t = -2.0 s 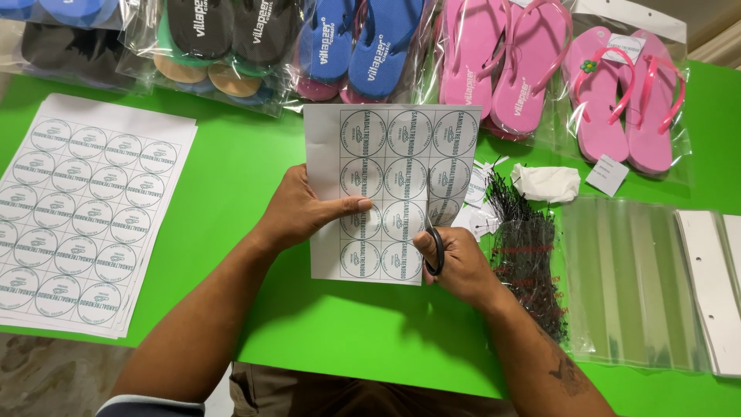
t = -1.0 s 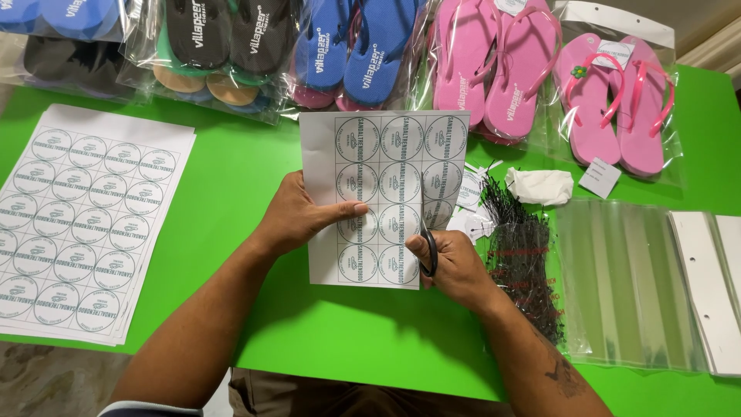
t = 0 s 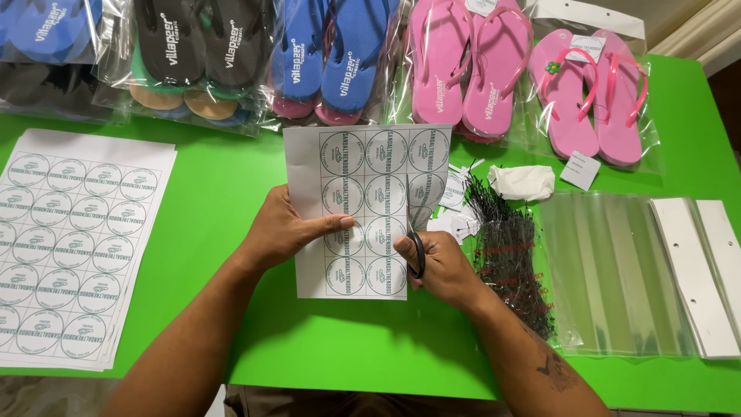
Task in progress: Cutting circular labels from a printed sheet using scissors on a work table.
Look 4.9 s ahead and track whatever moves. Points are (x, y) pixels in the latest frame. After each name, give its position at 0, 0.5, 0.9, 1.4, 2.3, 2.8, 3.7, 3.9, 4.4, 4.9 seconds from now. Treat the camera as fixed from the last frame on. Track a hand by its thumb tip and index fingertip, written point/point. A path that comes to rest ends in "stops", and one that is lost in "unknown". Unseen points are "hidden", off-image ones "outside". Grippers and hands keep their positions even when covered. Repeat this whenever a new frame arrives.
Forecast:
printed label sheet: (351, 212) (350, 214) (352, 217) (351, 217) (348, 216) (348, 228) (349, 227) (349, 227) (348, 229) (349, 237)

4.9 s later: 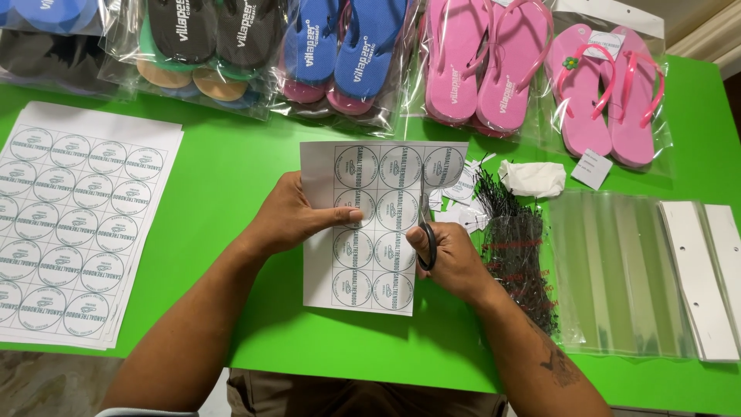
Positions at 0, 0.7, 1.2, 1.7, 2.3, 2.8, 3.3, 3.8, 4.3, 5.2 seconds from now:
printed label sheet: (360, 226) (361, 225) (365, 233) (363, 233) (363, 234) (364, 235) (365, 240) (365, 240) (366, 241) (355, 229)
strip of four round labels: (442, 168) (441, 166) (450, 174) (448, 174) (447, 171) (447, 170) (452, 175) hidden hidden (403, 190)
left hand: (366, 216)/(358, 202) (368, 217)/(359, 201) (368, 220)/(361, 203) (367, 220)/(361, 205) (369, 223)/(362, 210) (369, 222)/(361, 209) (370, 227)/(364, 216) (371, 227)/(365, 215) (370, 227)/(365, 215) (356, 214)/(354, 200)
right hand: (407, 225)/(419, 270) (404, 226)/(420, 270) (411, 220)/(422, 270) (411, 219)/(417, 273) (410, 219)/(420, 274) (409, 221)/(420, 273) (416, 217)/(419, 268) (415, 219)/(421, 272) (414, 217)/(422, 269) (415, 214)/(410, 257)

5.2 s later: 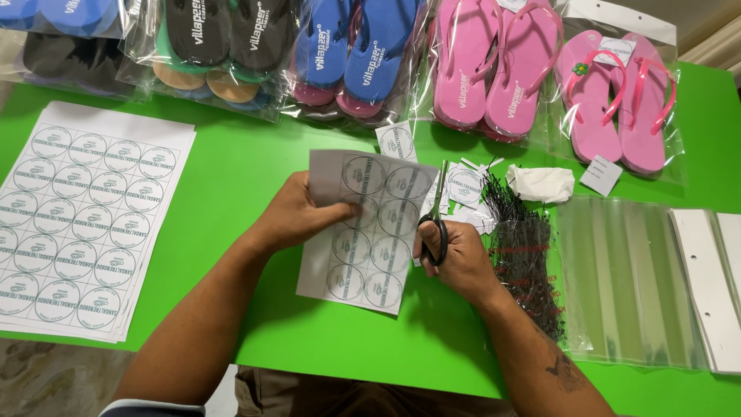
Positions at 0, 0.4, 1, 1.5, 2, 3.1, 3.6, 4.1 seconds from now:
printed label sheet: (361, 229) (289, 184) (267, 181) stops
strip of four round labels: (398, 148) (398, 148) (398, 148) (398, 148) (420, 188) (375, 182) (370, 180) (344, 172)
black-handled scissors: (435, 219) (446, 217) (529, 209) (506, 204) (507, 206) (507, 205) (478, 201) (431, 224)
left hand: (362, 214)/(361, 200) (276, 165)/(264, 134) (303, 157)/(285, 111) (385, 176)/(362, 156) (411, 174)/(397, 174) (417, 202)/(413, 215) (411, 195)/(407, 208) (392, 185)/(394, 185)
right hand: (421, 216)/(415, 259) (434, 214)/(417, 249) (530, 195)/(490, 184) (503, 195)/(462, 189) (501, 201)/(461, 191) (447, 201)/(476, 180) (457, 205)/(441, 204) (421, 225)/(410, 257)

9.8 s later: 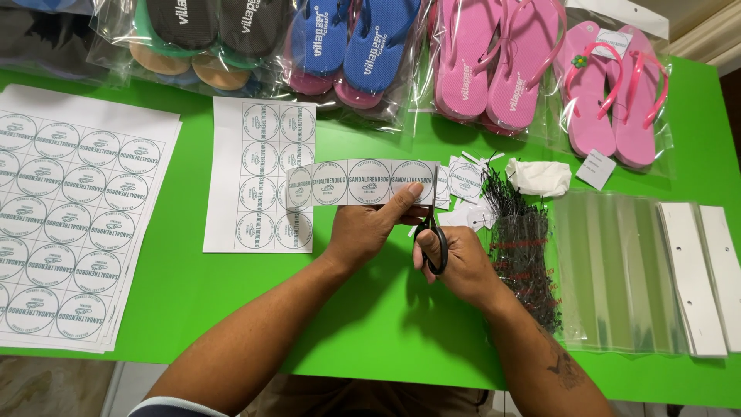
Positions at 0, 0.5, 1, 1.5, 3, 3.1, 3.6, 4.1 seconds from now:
black-handled scissors: (432, 227) (432, 226) (431, 226) (431, 226) (439, 224) (440, 223) (452, 211) (488, 205)
left hand: (414, 190)/(411, 195) (416, 191)/(413, 196) (415, 191)/(414, 197) (415, 189)/(414, 194) (424, 201)/(420, 204) (424, 202)/(420, 203) (421, 203)/(417, 206) (431, 212)/(417, 219)
right hand: (420, 226)/(416, 269) (415, 227)/(415, 270) (414, 230)/(416, 269) (412, 230)/(418, 270) (422, 222)/(417, 263) (422, 222)/(417, 263) (440, 202)/(429, 251) (443, 205)/(444, 208)

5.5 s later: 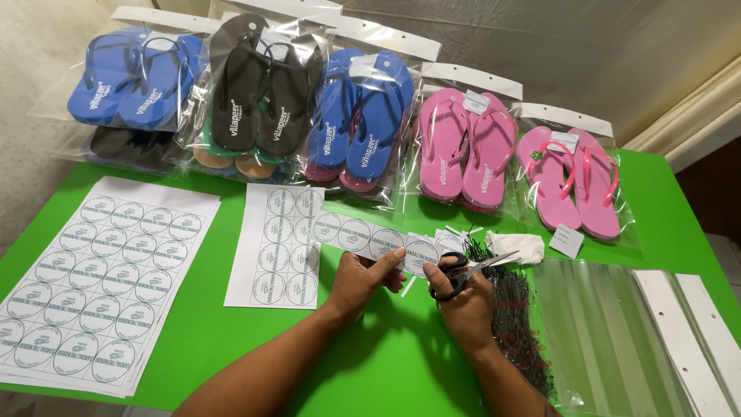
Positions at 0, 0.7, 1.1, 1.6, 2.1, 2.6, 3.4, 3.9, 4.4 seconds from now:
strip of four round labels: (375, 242) (375, 248) (374, 255) (373, 248) (359, 239) (382, 245) stops
black-handled scissors: (468, 271) (470, 271) (471, 270) (471, 271) (445, 273) (475, 264) (413, 292) stops
left hand: (403, 252)/(403, 278) (408, 257)/(408, 282) (409, 261)/(406, 284) (405, 259)/(403, 277) (391, 246)/(391, 258) (395, 246)/(391, 262) (390, 246)/(395, 248) (392, 248)/(398, 252) (394, 250)/(399, 256)
right hand: (428, 269)/(434, 268) (430, 270)/(438, 268) (429, 262)/(432, 271) (429, 263)/(437, 270) (431, 266)/(411, 284) (452, 255)/(443, 273) (403, 295)/(400, 328) stops

